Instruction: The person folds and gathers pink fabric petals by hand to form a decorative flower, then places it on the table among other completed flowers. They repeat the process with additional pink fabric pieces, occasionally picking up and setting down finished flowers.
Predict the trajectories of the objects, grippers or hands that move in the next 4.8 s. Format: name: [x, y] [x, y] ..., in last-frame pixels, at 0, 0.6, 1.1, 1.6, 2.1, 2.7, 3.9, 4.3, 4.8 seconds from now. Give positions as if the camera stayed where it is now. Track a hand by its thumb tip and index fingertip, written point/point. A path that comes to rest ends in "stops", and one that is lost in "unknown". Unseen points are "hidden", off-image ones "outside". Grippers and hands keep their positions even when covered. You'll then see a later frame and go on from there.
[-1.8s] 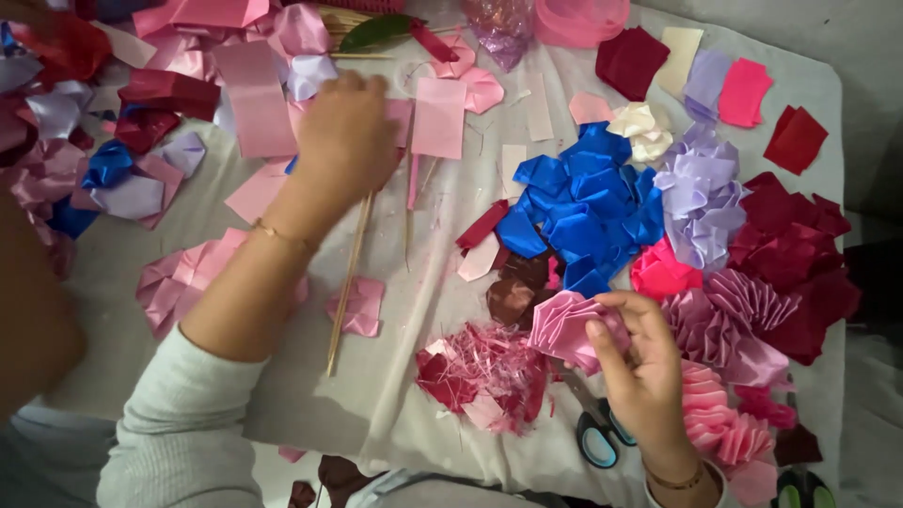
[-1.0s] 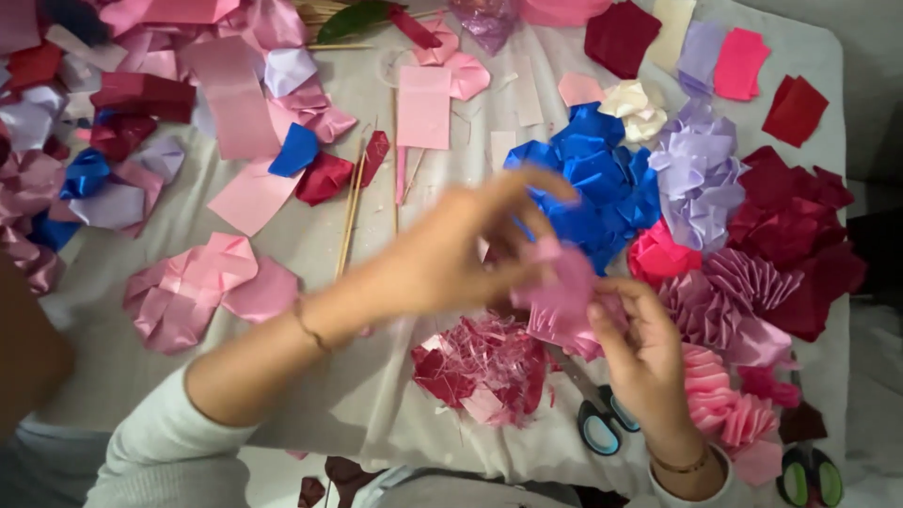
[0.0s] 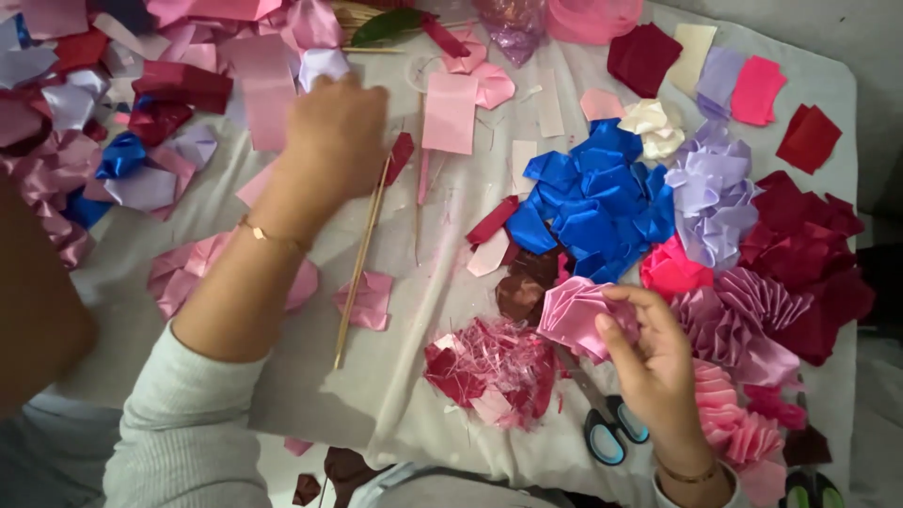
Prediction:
stack of mauve-pink fabric petals: [583, 316] [584, 315] [599, 317] [578, 351] [572, 325] [575, 322] [575, 322] [582, 340] [574, 356]
pink satin petal: [364, 90] [373, 66] [570, 343] hidden hidden hidden hidden hidden hidden
pink satin petal: hidden hidden [344, 96] [344, 96] [354, 79] [366, 57] [464, 101] [571, 354] hidden
left hand: [367, 136]/[370, 115] [343, 63]/[372, 61] [569, 325]/[573, 337] [552, 318]/[616, 304] [350, 131]/[383, 95] [341, 43]/[368, 36] [441, 68]/[453, 89] [591, 340]/[594, 312] [598, 359]/[630, 297]
right hand: [601, 324]/[603, 294] [604, 318]/[603, 291] [601, 320]/[599, 292] [606, 322]/[576, 310] [591, 328]/[585, 300] [594, 325]/[589, 299] [596, 322]/[592, 293] [602, 329]/[595, 292] [593, 329]/[582, 315]

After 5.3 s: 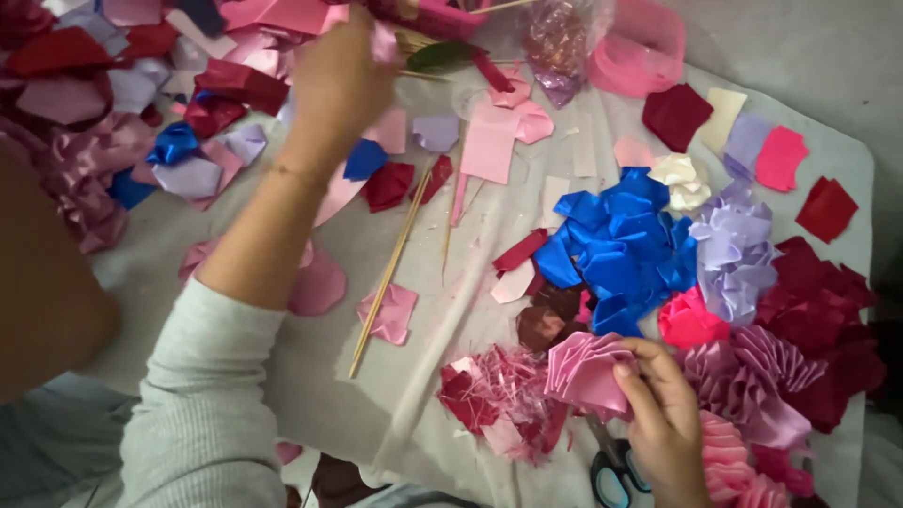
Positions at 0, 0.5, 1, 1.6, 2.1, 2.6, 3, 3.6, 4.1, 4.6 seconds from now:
stack of mauve-pink fabric petals: [588, 371] [592, 370] [606, 361] [591, 372] [585, 362] [585, 361] [585, 363] [587, 374] [616, 356] [611, 363]
pink satin petal: [381, 42] [418, 55] [591, 370] hidden hidden hidden hidden hidden hidden hidden
pink satin petal: hidden hidden hidden hidden hidden [371, 80] [437, 48] [595, 335] [585, 331] [606, 357]
left hand: [386, 49]/[373, 42] [388, 57]/[416, 52] [573, 361]/[592, 356] [580, 373]/[584, 332] [383, 93]/[423, 71] [376, 78]/[371, 92] [435, 66]/[432, 35] [588, 343]/[592, 310] [595, 379]/[589, 314] [608, 371]/[609, 329]
right hand: [620, 368]/[612, 345] [626, 369]/[616, 348] [617, 367]/[609, 338] [586, 385]/[600, 344] [601, 370]/[605, 343] [602, 369]/[603, 340] [604, 370]/[605, 343] [606, 366]/[612, 335] [623, 354]/[626, 327] [605, 370]/[637, 319]

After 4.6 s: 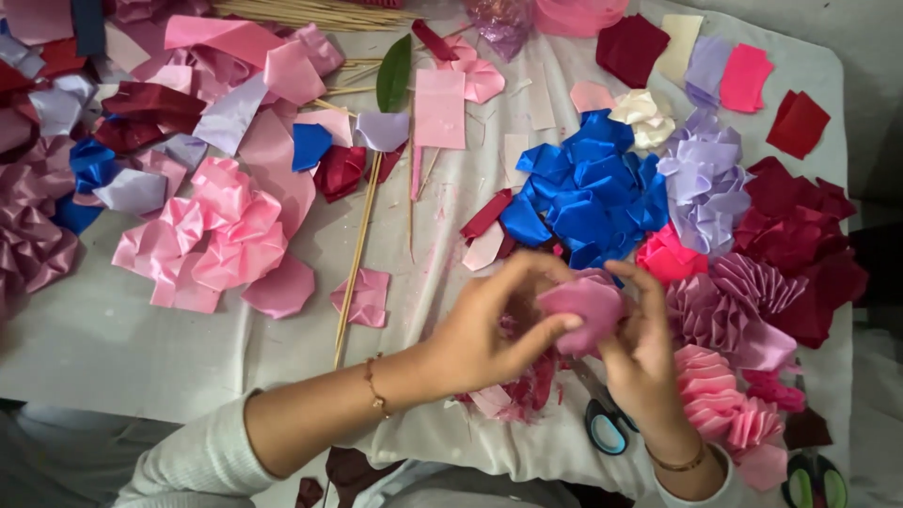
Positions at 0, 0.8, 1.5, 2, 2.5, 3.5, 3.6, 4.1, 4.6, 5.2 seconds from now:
stack of mauve-pink fabric petals: [586, 313] [591, 323] [641, 345] [621, 339] [646, 336] [586, 308] [586, 308] [584, 307] [590, 301] [562, 311]
pink satin petal: [317, 49] [317, 49] [317, 49] [317, 49] [317, 49] [317, 49] [324, 59] [339, 2] [564, 317] [570, 320]
left hand: [576, 322]/[573, 280] [573, 345]/[576, 239] [621, 371]/[663, 289] [601, 367]/[655, 265] [615, 357]/[673, 241] [292, 38]/[295, 19] [304, 73]/[295, 52] [320, 23]/outside [554, 296]/[579, 290] [564, 314]/[566, 249]
right hand: [584, 322]/[610, 267] [608, 354]/[660, 300] [623, 378]/[671, 311] [620, 378]/[635, 302] [644, 351]/[658, 308] [607, 325]/[617, 302] [603, 328]/[616, 302] [595, 331]/[612, 297] [586, 318]/[591, 275] [567, 344]/[585, 290]

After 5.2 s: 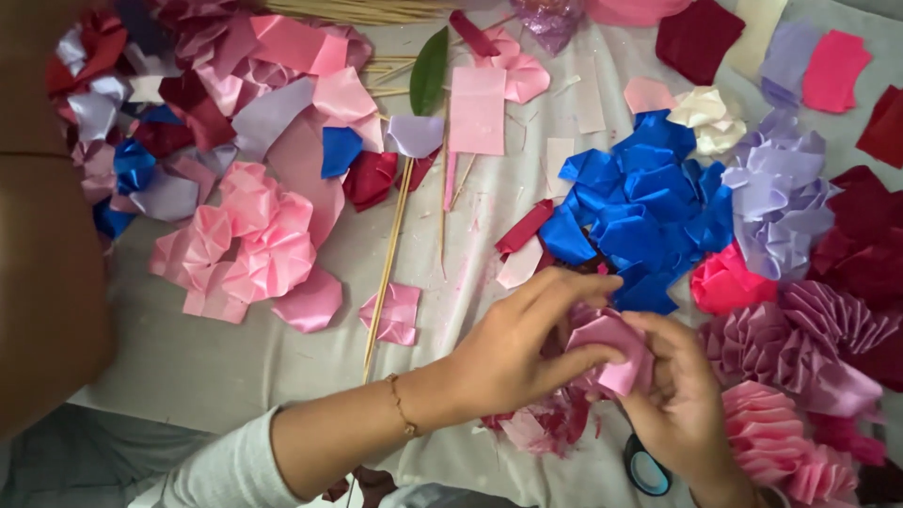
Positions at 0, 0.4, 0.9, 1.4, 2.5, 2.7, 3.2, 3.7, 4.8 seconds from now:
stack of mauve-pink fabric petals: [607, 346] [601, 344] [620, 329] [623, 321] [644, 320] [650, 319] [639, 322] [618, 330] [650, 318]
squarish pink folded petal: [392, 312] [392, 312] [407, 322] [534, 267] [622, 330] hidden hidden hidden hidden
rounded pink satin petal: [309, 299] [309, 299] [309, 299] [309, 299] [309, 299] [309, 299] [309, 280] [575, 310] hidden
left hand: [612, 358]/[617, 285] [613, 348]/[620, 288] [399, 329]/[411, 315] [495, 282]/[485, 277] [611, 351]/[609, 345] [461, 324]/[492, 315] [300, 295]/[316, 287] [575, 331]/[551, 349] [633, 398]/[627, 350]
right hand: [609, 377]/[632, 318] [621, 370]/[622, 334] [643, 355]/[659, 323] [644, 346]/[690, 282] [646, 346]/[679, 302] [662, 343]/[706, 299] [654, 344]/[686, 302] [640, 345]/[657, 312] [674, 342]/[719, 273]

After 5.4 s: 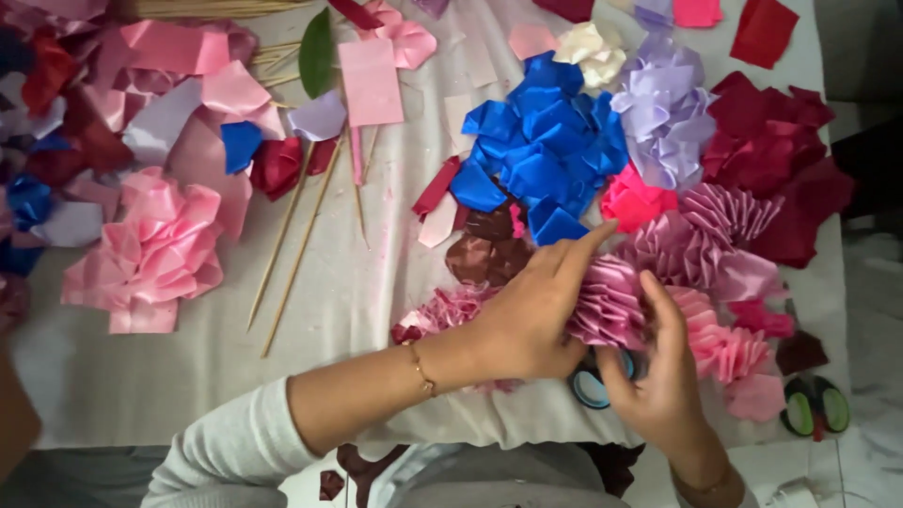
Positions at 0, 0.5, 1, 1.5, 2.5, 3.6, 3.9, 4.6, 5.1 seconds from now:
stack of mauve-pink fabric petals: [607, 302] [603, 300] [601, 312] [604, 315] [608, 264] [618, 244] [602, 264] stops
left hand: [582, 336]/[613, 223] [586, 343]/[623, 214] [583, 345]/[622, 217] [588, 335]/[634, 236] [593, 285]/[648, 224] [632, 291]/[643, 176] [595, 302]/[592, 225] [474, 301]/[468, 240] [270, 131]/[255, 85]
right hand: [603, 344]/[646, 276] [614, 355]/[652, 284] [633, 360]/[670, 291] [582, 375]/[672, 269] [707, 364]/[730, 348] [788, 360]/[794, 354] [821, 362]/[841, 339] [703, 203]/[685, 195] [702, 358]/[678, 311]

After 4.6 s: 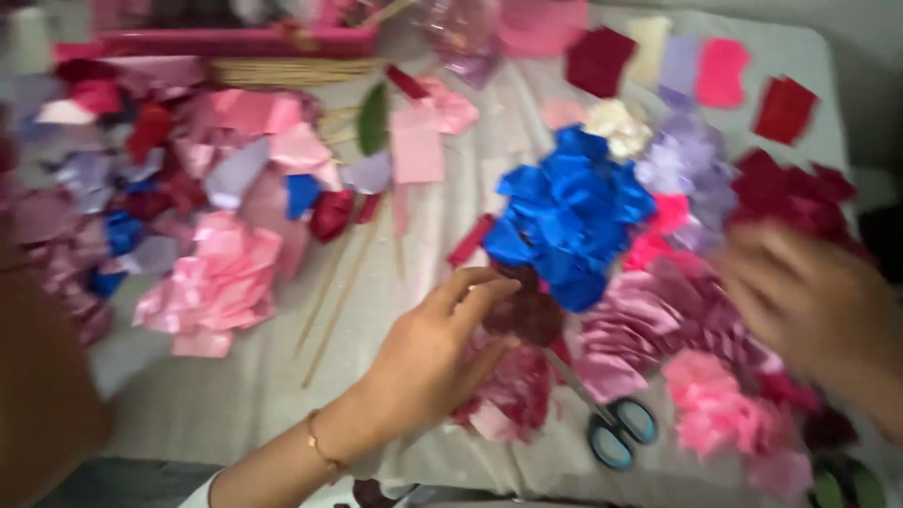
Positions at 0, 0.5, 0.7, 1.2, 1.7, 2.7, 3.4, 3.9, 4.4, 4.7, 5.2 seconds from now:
light pink folded petal: [451, 110] [451, 110] [451, 110] [451, 110] [451, 110] hidden [392, 184] [416, 193] [492, 314] [486, 279] [415, 272]
light pink folded petal: [430, 90] [430, 90] [430, 90] [430, 90] [430, 90] [444, 56] [367, 153] [406, 158] [510, 295] [562, 294] [539, 288]
left hand: [515, 342]/[513, 286] [339, 177]/[330, 138] [390, 192]/[395, 152] [435, 170]/[436, 158] [420, 180]/[436, 142] [422, 56]/[426, 56] [363, 176]/[365, 177] [389, 185]/[391, 178] [488, 319]/[502, 279] [480, 285]/[475, 240] [419, 248]/[424, 251]
right hand: [733, 265]/[716, 256] [733, 415]/[709, 366] [588, 445]/[572, 398] [536, 343]/[538, 336] [545, 350]/[546, 341] [547, 367]/[553, 361] [589, 485]/[603, 489] [629, 448]/[639, 409] [516, 294]/[515, 281] [565, 288]/[552, 285] [569, 301]/[557, 298]

